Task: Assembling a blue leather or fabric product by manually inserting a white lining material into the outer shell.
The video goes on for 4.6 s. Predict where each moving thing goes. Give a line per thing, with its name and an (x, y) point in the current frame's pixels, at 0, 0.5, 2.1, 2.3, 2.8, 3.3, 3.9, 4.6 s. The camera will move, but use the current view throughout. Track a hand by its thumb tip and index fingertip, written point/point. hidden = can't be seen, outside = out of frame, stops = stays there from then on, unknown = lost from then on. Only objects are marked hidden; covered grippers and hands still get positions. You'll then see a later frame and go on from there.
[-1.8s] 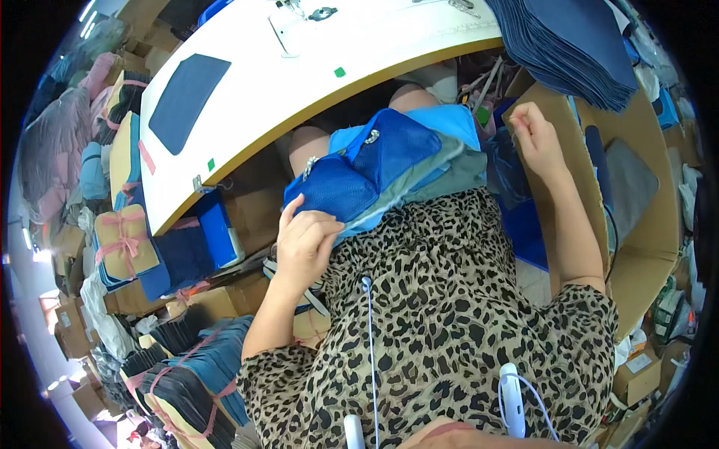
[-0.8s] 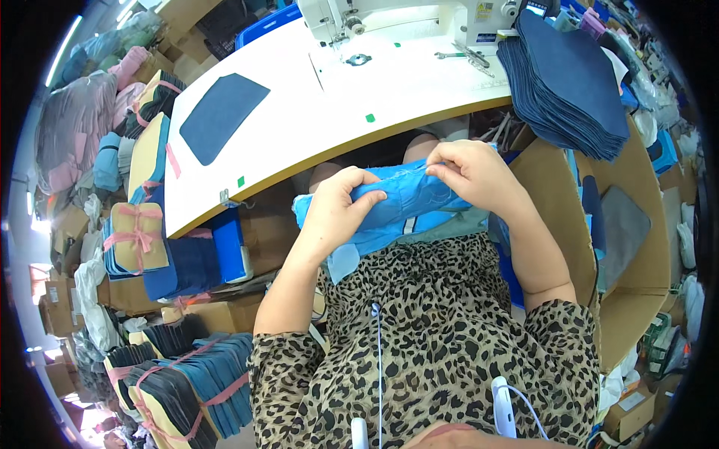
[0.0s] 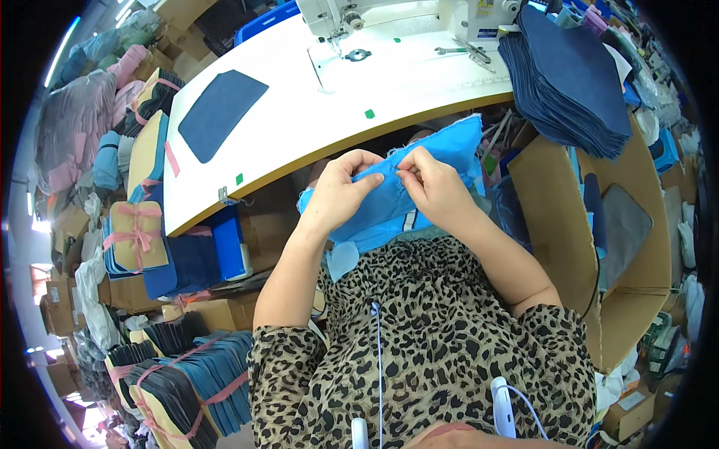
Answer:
right hand: (401, 173)/(406, 169) (398, 171)/(403, 168) (399, 199)/(401, 197) (405, 164)/(408, 161) (398, 161)/(399, 151) (413, 163)/(416, 162) (400, 175)/(408, 158) (413, 171)/(424, 153)

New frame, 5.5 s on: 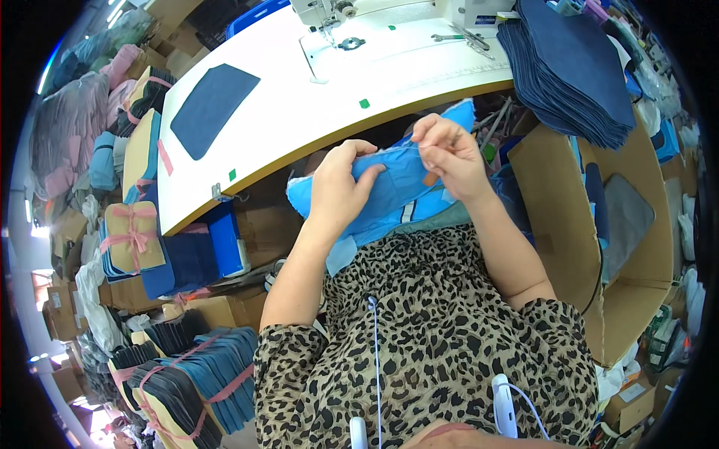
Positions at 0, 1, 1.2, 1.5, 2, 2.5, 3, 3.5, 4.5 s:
blue bag panel with light blue lining: (389, 177) (392, 182) (395, 187) (393, 186) (402, 186) (401, 185) (402, 188) (407, 190) (411, 178)
orange-handled thread snips: (430, 178) hidden hidden hidden hidden hidden hidden hidden (461, 191)
left hand: (379, 167)/(371, 156) (375, 178)/(372, 172) (380, 187)/(381, 182) (368, 184)/(366, 174) (394, 191)/(396, 195) (400, 195)/(401, 197) (394, 191)/(396, 185) (414, 190)/(410, 185) (417, 171)/(411, 157)
right hand: (420, 150)/(422, 152) (464, 148)/(463, 122) (450, 146)/(443, 132) (463, 154)/(463, 154) (482, 181)/(490, 166) (428, 184)/(426, 180) (447, 177)/(449, 179) (491, 168)/(486, 164) (437, 147)/(438, 153)

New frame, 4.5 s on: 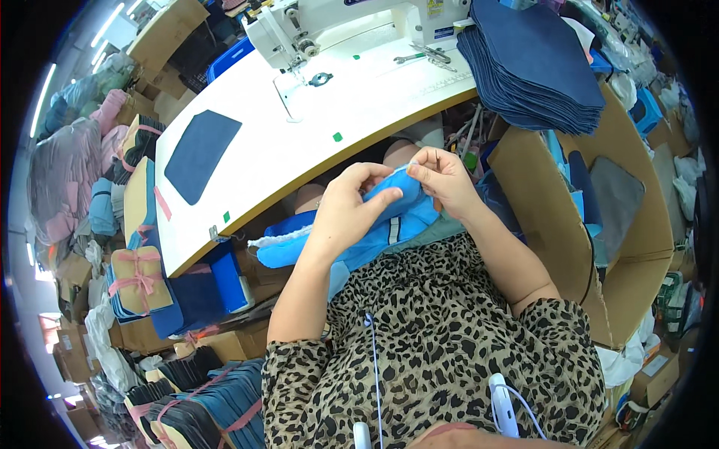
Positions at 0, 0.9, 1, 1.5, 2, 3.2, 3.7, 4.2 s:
blue bag panel with light blue lining: (388, 200) (379, 211) (380, 211) (379, 213) (381, 211) (366, 180) (369, 192) (370, 202)
left hand: (392, 192)/(385, 180) (392, 200)/(391, 189) (393, 201)/(393, 190) (393, 204)/(394, 190) (390, 201)/(394, 182) (326, 178)/(328, 182) (351, 201)/(349, 188) (384, 237)/(381, 236)
right hand: (408, 167)/(410, 172) (412, 181)/(407, 174) (403, 185)/(400, 178) (416, 173)/(414, 170) (410, 185)/(403, 158) (422, 153)/(419, 131) (401, 183)/(410, 179) (404, 222)/(399, 216)

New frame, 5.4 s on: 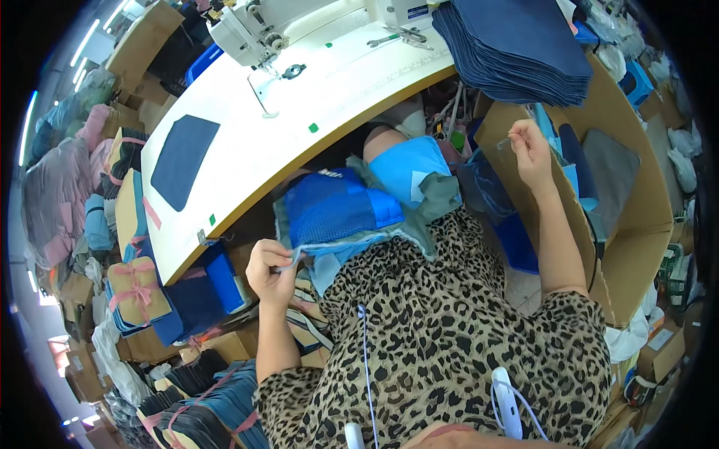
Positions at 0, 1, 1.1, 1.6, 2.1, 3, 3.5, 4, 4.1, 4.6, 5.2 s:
blue bag panel with light blue lining: (346, 211) (376, 188) (369, 189) (348, 198) (348, 195) (336, 189) (350, 206) (354, 210) stops
orange-handled thread snips: hidden hidden hidden hidden (429, 164) hidden hidden (489, 215) (494, 222) hidden hidden
left hand: (304, 251)/(294, 258) (360, 195)/(352, 179) (353, 189)/(347, 179) (357, 175)/(355, 157) (349, 179)/(346, 168) (309, 197)/(304, 195) (344, 243)/(347, 240) (362, 261)/(362, 259) stops
right hand: (505, 131)/(503, 130) (434, 159)/(440, 161) (429, 144)/(434, 143) (364, 158)/(359, 147) (401, 131)/(404, 128) (431, 161)/(431, 138) (424, 202)/(424, 199) (481, 187)/(485, 188) (477, 194)/(480, 195) (500, 190)/(504, 179) (487, 204)/(488, 203)

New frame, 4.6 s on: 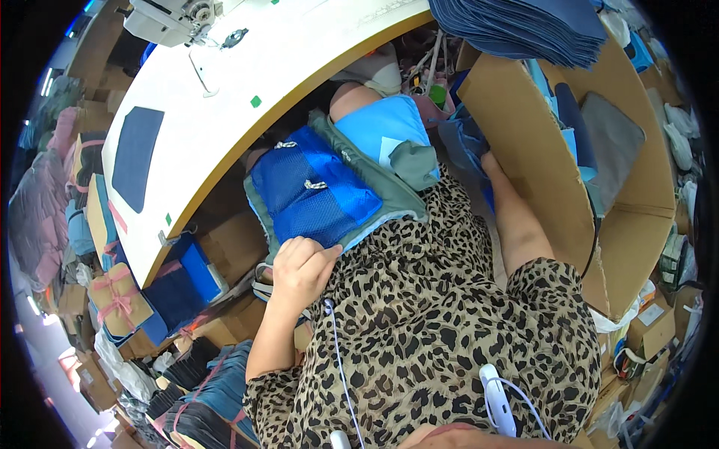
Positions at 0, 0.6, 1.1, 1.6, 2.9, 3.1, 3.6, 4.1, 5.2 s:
blue bag panel with light blue lining: (320, 189) (316, 190) (301, 182) (289, 172) (322, 83) (243, 146) (233, 217) (252, 286) (217, 258)
left hand: (335, 255)/(336, 250) (334, 250)/(335, 248) (279, 220)/(261, 223) (196, 183)/(202, 183) (240, 155)/(224, 123) (194, 214)/(171, 163) (193, 301)/(163, 265) (235, 352)/(187, 320) (159, 311)/(152, 303)
right hand: (485, 147)/(488, 136) (471, 165)/(472, 163) (392, 139)/(383, 129) (270, 188)/(251, 128) outside outside (366, 137)/(346, 122) (365, 199)/(354, 197) (209, 153)/(203, 150)

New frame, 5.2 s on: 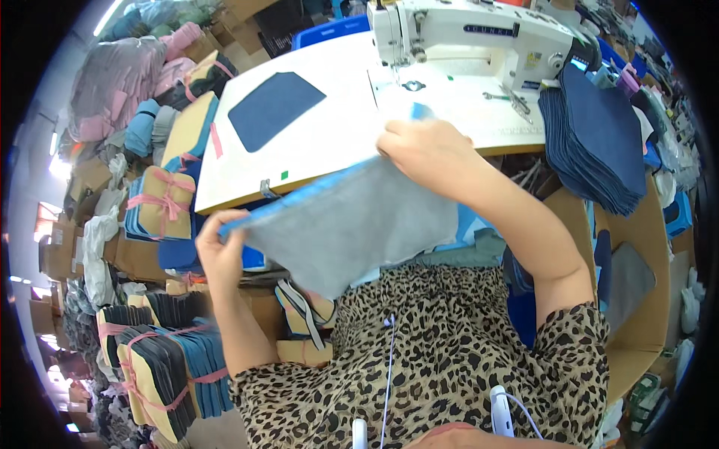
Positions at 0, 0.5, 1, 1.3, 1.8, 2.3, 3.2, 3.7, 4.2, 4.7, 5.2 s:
blue bag panel with light blue lining: (343, 219) (308, 149) (351, 178) (349, 189) (337, 194) (336, 191) (383, 192) (319, 217) (340, 196) (305, 178) (313, 178)
left hand: (239, 226)/(240, 215) (344, 253)/(357, 240) (374, 230)/(370, 196) (346, 202)/(338, 165) (298, 214)/(260, 191) (297, 225)/(291, 205) (510, 254)/(518, 235) (241, 235)/(237, 226) (296, 212)/(265, 194) (256, 157)/(243, 147) (258, 176)/(246, 156)
right hand: (394, 150)/(392, 145) (389, 124)/(385, 121) (412, 152)/(406, 148) (407, 163)/(403, 157) (400, 171)/(395, 166) (406, 167)/(402, 163) (449, 220)/(445, 217) (398, 163)/(393, 159) (395, 163)/(391, 161) (356, 120)/(352, 116) (360, 155)/(364, 139)

